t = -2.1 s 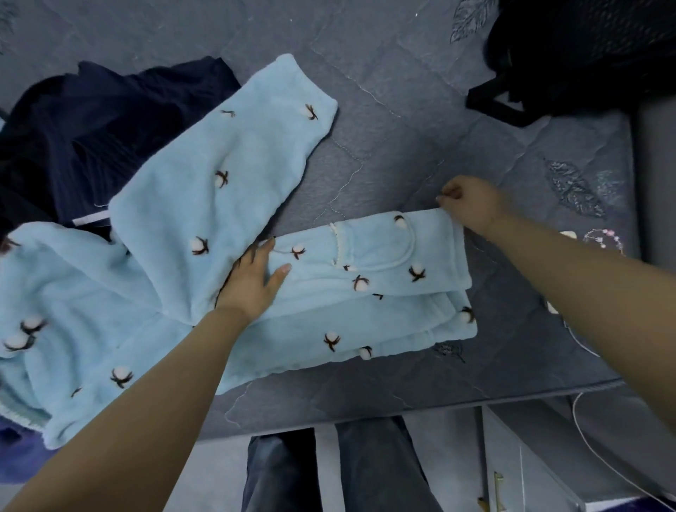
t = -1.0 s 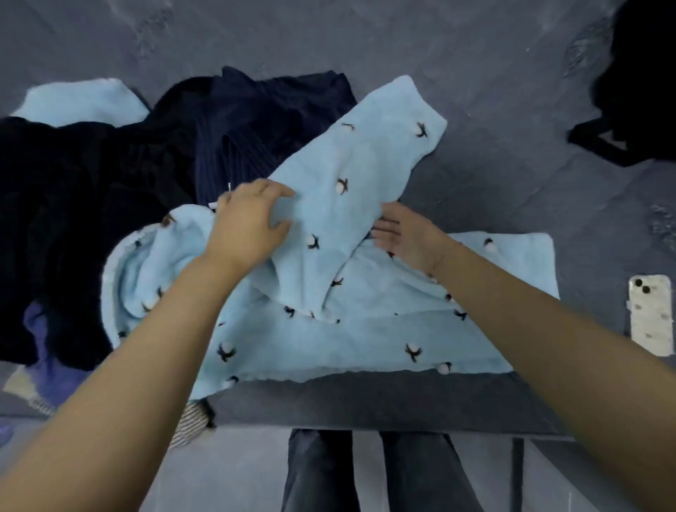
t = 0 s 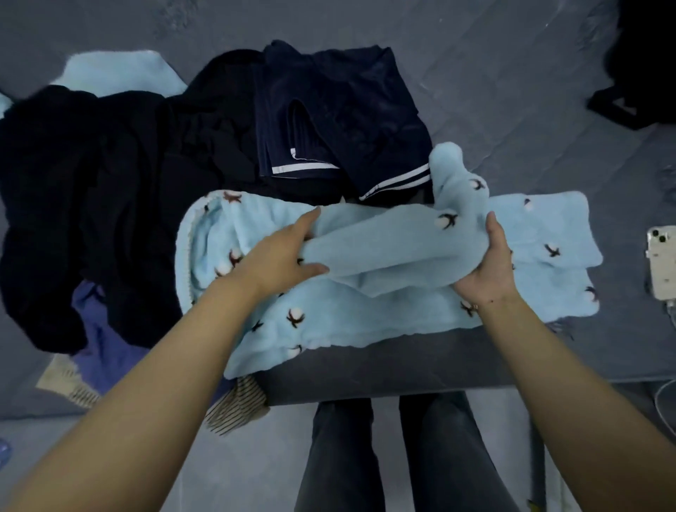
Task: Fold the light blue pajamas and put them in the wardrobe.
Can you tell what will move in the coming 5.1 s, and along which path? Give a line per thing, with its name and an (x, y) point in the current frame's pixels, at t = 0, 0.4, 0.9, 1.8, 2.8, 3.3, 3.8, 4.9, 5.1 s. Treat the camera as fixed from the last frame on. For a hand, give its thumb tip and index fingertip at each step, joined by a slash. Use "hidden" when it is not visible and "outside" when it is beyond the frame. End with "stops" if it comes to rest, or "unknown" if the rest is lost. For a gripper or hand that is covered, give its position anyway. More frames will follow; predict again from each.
light blue fleece pajama top: (375, 269) (387, 281) (392, 277) (385, 277) (390, 275) (382, 278) (426, 267) (300, 278) (297, 282)
left hand: (329, 268)/(325, 215) (302, 295)/(305, 283) (322, 235)/(299, 219) (395, 291)/(384, 240) (357, 274)/(316, 262) (535, 275)/(522, 239) (524, 220)/(529, 222) (235, 296)/(236, 287) (213, 297)/(212, 286)
right hand: (489, 213)/(448, 214) (543, 260)/(516, 236) (516, 269)/(505, 273) (565, 231)/(548, 228) (552, 276)/(548, 278) (585, 312)/(555, 310) (583, 259)/(574, 249) (308, 340)/(285, 300) (313, 285)/(310, 240)

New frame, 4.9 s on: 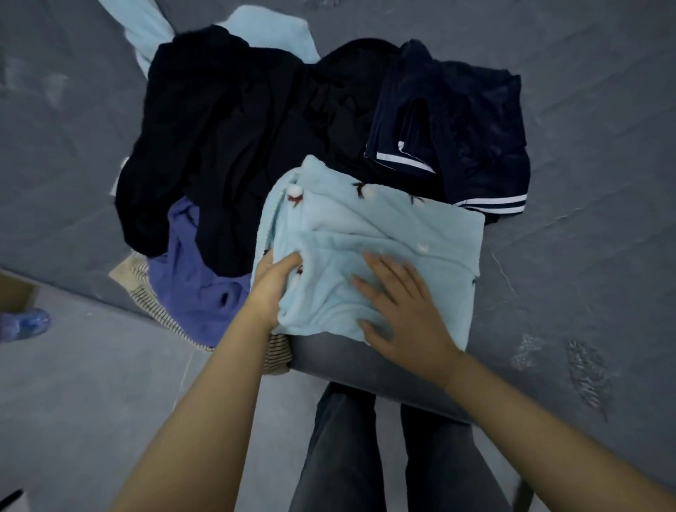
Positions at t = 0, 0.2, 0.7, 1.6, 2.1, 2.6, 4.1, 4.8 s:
light blue fleece pajama top: (370, 259) (369, 261) (366, 266) (365, 270) (371, 271) (378, 261) (557, 312) (548, 318)
left hand: (308, 255)/(309, 247) (291, 249)/(292, 239) (330, 274)/(304, 245) (315, 240)/(319, 248) (328, 234)/(316, 235) (294, 286)/(291, 284) (485, 321)/(461, 306) (468, 361)/(462, 368)
right hand: (361, 316)/(354, 273) (385, 269)/(397, 227) (407, 239)/(390, 208) (351, 264)/(348, 238) (340, 319)/(353, 264) (317, 319)/(328, 266) (624, 313)/(592, 313) (597, 403)/(588, 393)

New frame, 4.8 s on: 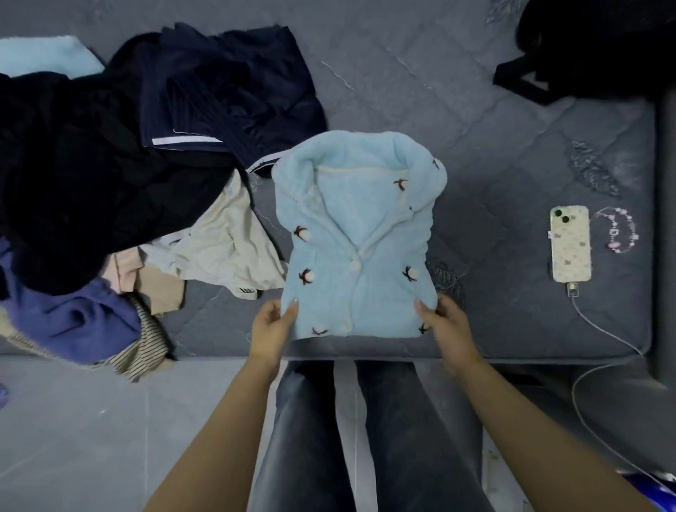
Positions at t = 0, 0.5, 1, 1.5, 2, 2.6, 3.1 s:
light blue fleece pajama top: (359, 241) (361, 238) (363, 235) (361, 222) (361, 232) (362, 239) (367, 239)
left hand: (295, 302)/(294, 309) (307, 242)/(310, 245) (313, 129)/(323, 152) (284, 129)/(306, 124) (309, 173)/(318, 174) (327, 240)/(308, 237) (346, 240)/(348, 235)
right hand: (417, 303)/(416, 297) (416, 245)/(415, 258) (366, 160)/(361, 130) (381, 154)/(377, 170) (422, 159)/(414, 164) (407, 241)/(413, 230) (401, 244)/(398, 242)

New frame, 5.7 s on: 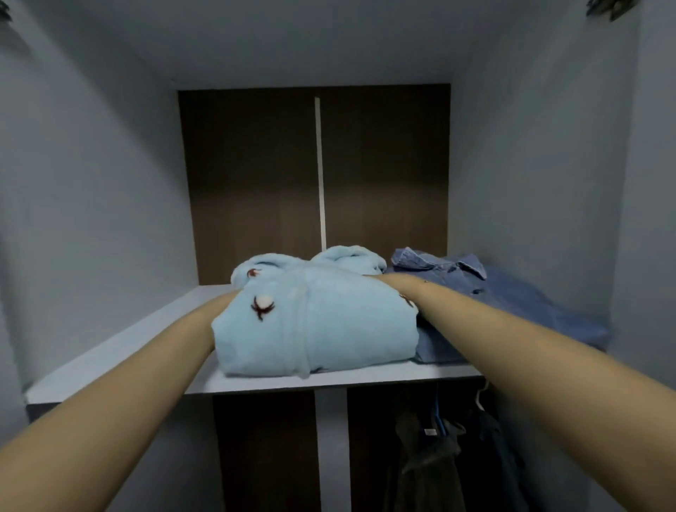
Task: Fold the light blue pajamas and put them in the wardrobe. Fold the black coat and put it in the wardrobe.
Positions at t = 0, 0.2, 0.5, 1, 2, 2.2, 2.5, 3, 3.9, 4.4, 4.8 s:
light blue fleece pajama top: hidden (319, 316) (314, 320) (298, 321) hidden hidden hidden hidden hidden hidden hidden

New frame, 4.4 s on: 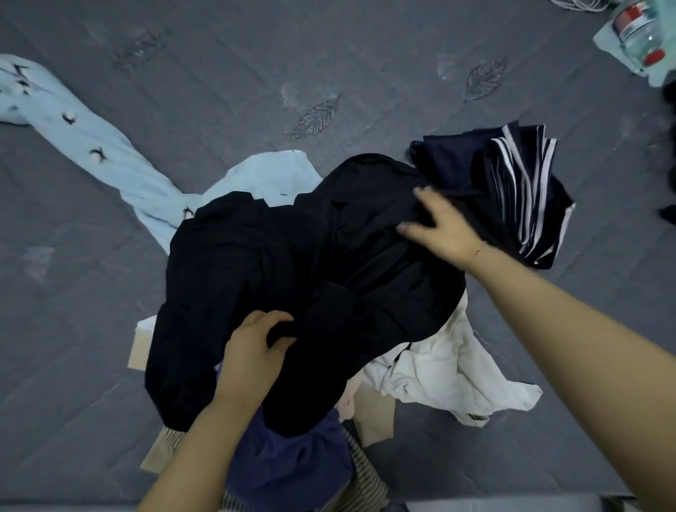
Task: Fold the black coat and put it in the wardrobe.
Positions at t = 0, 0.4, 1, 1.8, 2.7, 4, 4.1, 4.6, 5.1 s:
black coat: (296, 285) (307, 297) (384, 323) (483, 370) (557, 399) hidden hidden hidden hidden
left hand: (290, 334)/(292, 314) (287, 325)/(286, 312) (418, 342)/(419, 338) (486, 362)/(464, 324) (582, 338)/(585, 324) unknown
right hand: (399, 229)/(418, 189) (370, 352)/(372, 361) (510, 364)/(525, 388) (545, 399)/(571, 382) (639, 438)/(672, 447) outside unknown

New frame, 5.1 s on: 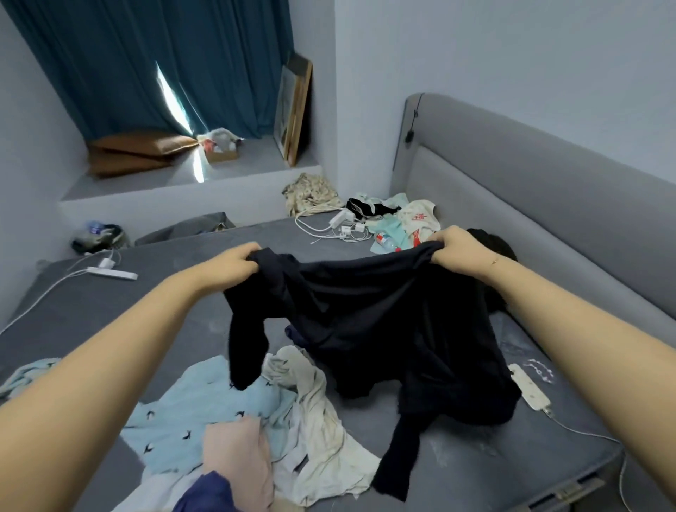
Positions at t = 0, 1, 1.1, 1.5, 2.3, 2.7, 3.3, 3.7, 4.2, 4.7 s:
black coat: (380, 322) (316, 348) (315, 351) (324, 323) (334, 418) (331, 449) (312, 423) (324, 443) (335, 470) (339, 467)
left hand: (250, 267)/(265, 264) (295, 246)/(313, 255) (282, 247)/(297, 252) (224, 245)/(231, 239) (266, 506)/(271, 492) (286, 460)/(255, 442) (253, 374)/(258, 375) (319, 483)/(316, 474) outside (297, 489)/(291, 489)
right hand: (433, 258)/(438, 262) (332, 309)/(335, 302) (356, 298)/(350, 302) (338, 300)/(348, 300) (352, 495)/(339, 466) (354, 451)/(352, 433) (346, 423)/(348, 430) (307, 407)/(313, 409) (393, 493)/(387, 498) (369, 479)/(370, 449)

